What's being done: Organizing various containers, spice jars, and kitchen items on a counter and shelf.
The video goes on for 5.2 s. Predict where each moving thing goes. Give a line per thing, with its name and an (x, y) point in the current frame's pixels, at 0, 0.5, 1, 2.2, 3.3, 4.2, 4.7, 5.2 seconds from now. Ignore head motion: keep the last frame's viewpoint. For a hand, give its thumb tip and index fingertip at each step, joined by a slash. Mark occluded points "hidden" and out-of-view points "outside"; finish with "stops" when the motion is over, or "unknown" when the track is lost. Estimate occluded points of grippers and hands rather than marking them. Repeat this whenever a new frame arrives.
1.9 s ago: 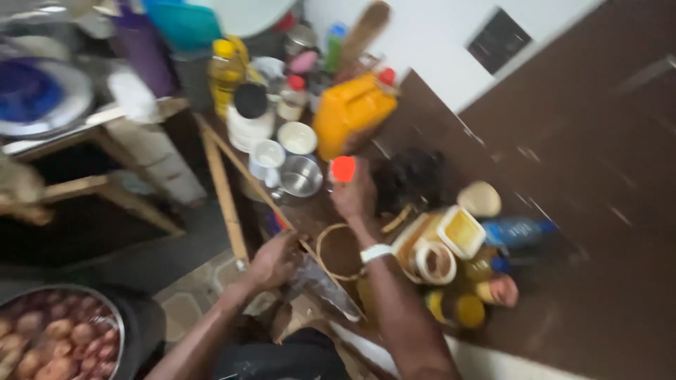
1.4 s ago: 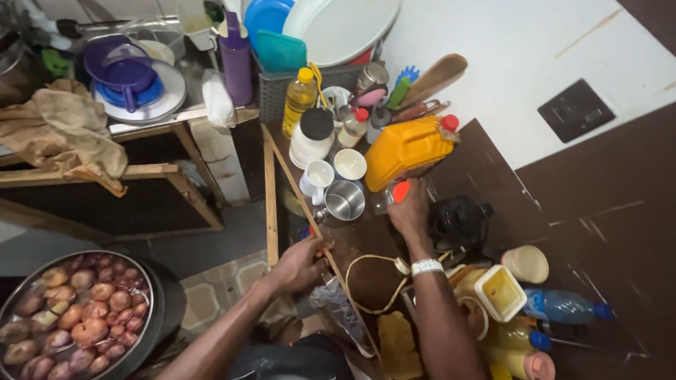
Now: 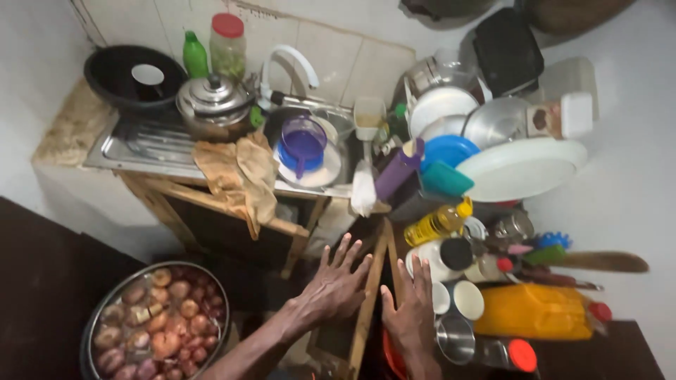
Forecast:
jar of green leaves with red lid: (228, 47) (228, 47) (228, 47) (235, 45) (298, 134) (384, 252) (438, 339) outside
left hand: (367, 295)/(367, 255) (278, 199)/(274, 164) (255, 141)/(242, 114) (237, 81)/(229, 64) (281, 112)/(273, 68) (384, 264)/(395, 216) (420, 365)/(461, 316) outside
right hand: (385, 289)/(401, 261) (294, 192)/(304, 162) (268, 130)/(272, 100) (218, 8)/outside (263, 74)/(277, 57) (394, 215)/(414, 211) (439, 336)/(497, 328) outside

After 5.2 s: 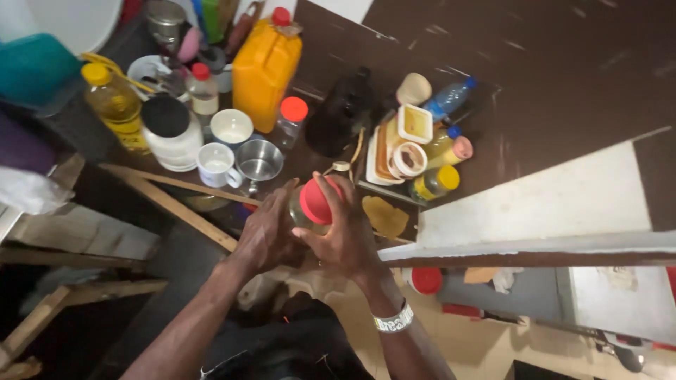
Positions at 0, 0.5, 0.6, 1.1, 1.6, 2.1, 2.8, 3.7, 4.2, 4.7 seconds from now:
jar of green leaves with red lid: (314, 204) (370, 190) (375, 187) (354, 183) (334, 158) (326, 159) (323, 160) (307, 183) stops
left hand: (304, 248)/(294, 181) (360, 222)/(344, 175) (364, 219)/(347, 174) (350, 209)/(330, 173) (329, 218)/(313, 191) (332, 214)/(316, 188) (333, 213)/(321, 190) (347, 240)/(340, 209) (358, 278)/(351, 237) (348, 293)/(339, 252)
right hand: (295, 233)/(318, 175) (363, 208)/(380, 159) (370, 208)/(384, 156) (347, 207)/(356, 152) (325, 170)/(337, 131) (319, 170)/(329, 132) (316, 171)/(329, 134) (367, 236)/(378, 199) (376, 266)/(386, 236) (364, 278)/(376, 248)

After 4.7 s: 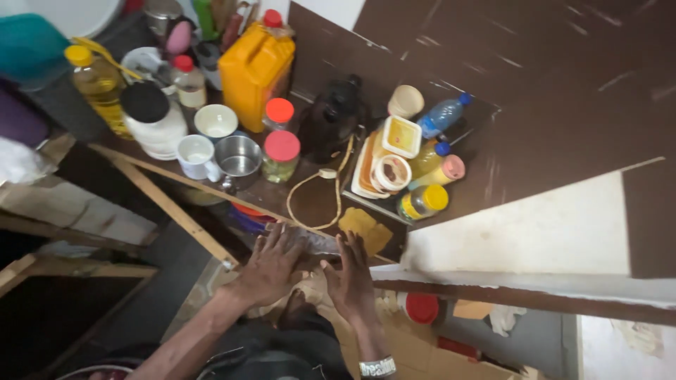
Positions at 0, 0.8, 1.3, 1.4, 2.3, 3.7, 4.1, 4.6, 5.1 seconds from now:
yellow sponge: (365, 229) (360, 235) (340, 240) (331, 254) (276, 256) (290, 222) (310, 200) (304, 213) (292, 211)
cream power cord with plug: (318, 193) (318, 193) (318, 193) (318, 193) (324, 209) (316, 210) (304, 257) stops
left hand: (305, 276)/(303, 235) (292, 267)/(281, 231) (297, 269)/(284, 231) (304, 269)/(289, 236) (277, 250)/(259, 235) (300, 260)/(280, 221) (279, 269)/(274, 243) (275, 269)/(264, 247) (278, 268)/(272, 243)
right hand: (323, 263)/(341, 235) (345, 242)/(355, 220) (343, 253)/(348, 227) (334, 256)/(332, 236) (334, 256)/(337, 251) (292, 221)/(298, 211) (305, 204)/(324, 182) (299, 207)/(316, 181) (304, 229)/(320, 202)

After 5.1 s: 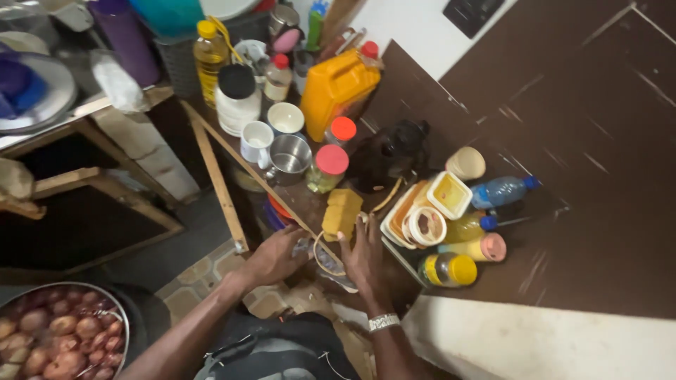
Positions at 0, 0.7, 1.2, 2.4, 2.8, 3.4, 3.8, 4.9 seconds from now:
yellow sponge: (341, 213) (341, 213) (329, 214) (122, 179) (15, 60) (35, 62) (26, 63) (26, 63)
clear plastic container: hidden hidden hidden (11, 50) (11, 50) (11, 50) (11, 50) (8, 27)
left hand: (306, 257)/(309, 233) (297, 264)/(302, 243) (289, 249)/(293, 230) (93, 183)/(54, 159) (4, 147)/outside outside outside outside
right hand: (340, 234)/(362, 216) (331, 253)/(340, 257) (326, 222)/(348, 212) (121, 179)/(131, 158) (8, 71)/(18, 47) (23, 70)/(20, 53) (11, 75)/(5, 57) outside

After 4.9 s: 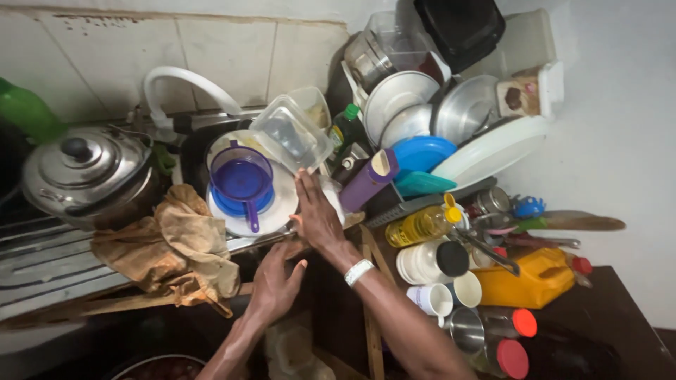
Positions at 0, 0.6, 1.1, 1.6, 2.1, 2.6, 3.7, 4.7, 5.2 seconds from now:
clear plastic container: (290, 134) (291, 148) (291, 148) (291, 148) (291, 148) (291, 148) (291, 148) hidden hidden
purple bottle: (369, 179) (369, 179) (369, 179) (366, 178) (373, 174) (382, 202) (438, 336) outside outside
dark bottle with grey cap: (350, 161) (350, 161) (350, 161) (350, 161) (350, 161) (353, 150) (380, 260) outside outside
left hand: (303, 262)/(296, 242) (300, 281)/(293, 261) (317, 295)/(309, 276) (342, 233)/(338, 217) (345, 169)/(341, 145) (368, 165)/(348, 139) (402, 287)/(390, 250) outside outside
right hand: (291, 218)/(299, 175) (294, 219)/(296, 189) (336, 259)/(335, 254) (359, 194)/(388, 183) (363, 173)/(393, 175) (376, 198)/(404, 194) (459, 358)/(472, 336) outside outside

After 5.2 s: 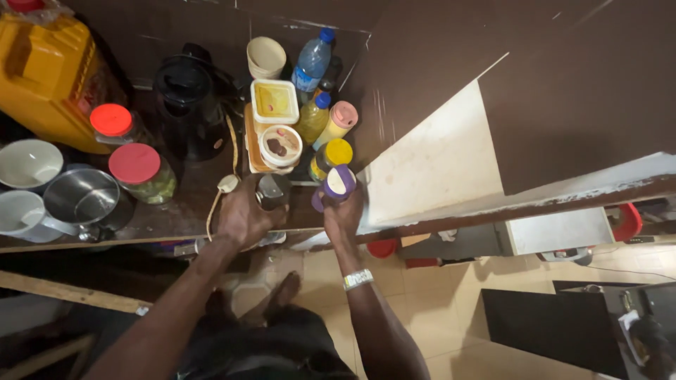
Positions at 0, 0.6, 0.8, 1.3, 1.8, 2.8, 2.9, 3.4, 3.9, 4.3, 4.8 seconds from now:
purple bottle: (335, 187) (338, 190) (338, 191) (334, 194) (323, 209) stops
dark bottle with grey cap: (270, 193) (270, 192) (272, 191) (273, 191) (275, 193) (277, 196) (278, 196) (278, 195) (267, 216) stops
left hand: (284, 208)/(263, 175) (288, 207)/(261, 176) (290, 207)/(259, 175) (288, 207)/(262, 175) (286, 209)/(266, 177) (288, 211)/(265, 183) (289, 211)/(265, 181) (284, 214)/(267, 183) (245, 230)/(224, 207) (85, 276)/(64, 260) outside
right hand: (320, 193)/(338, 176) (325, 195)/(356, 181) (325, 197)/(351, 185) (323, 198)/(336, 190) (303, 226)/(305, 232) (289, 231)/(289, 223) (292, 232)/(295, 221) (291, 228)/(292, 225) (265, 241)/(265, 233) (177, 271)/(177, 256) (121, 273)/(123, 262)

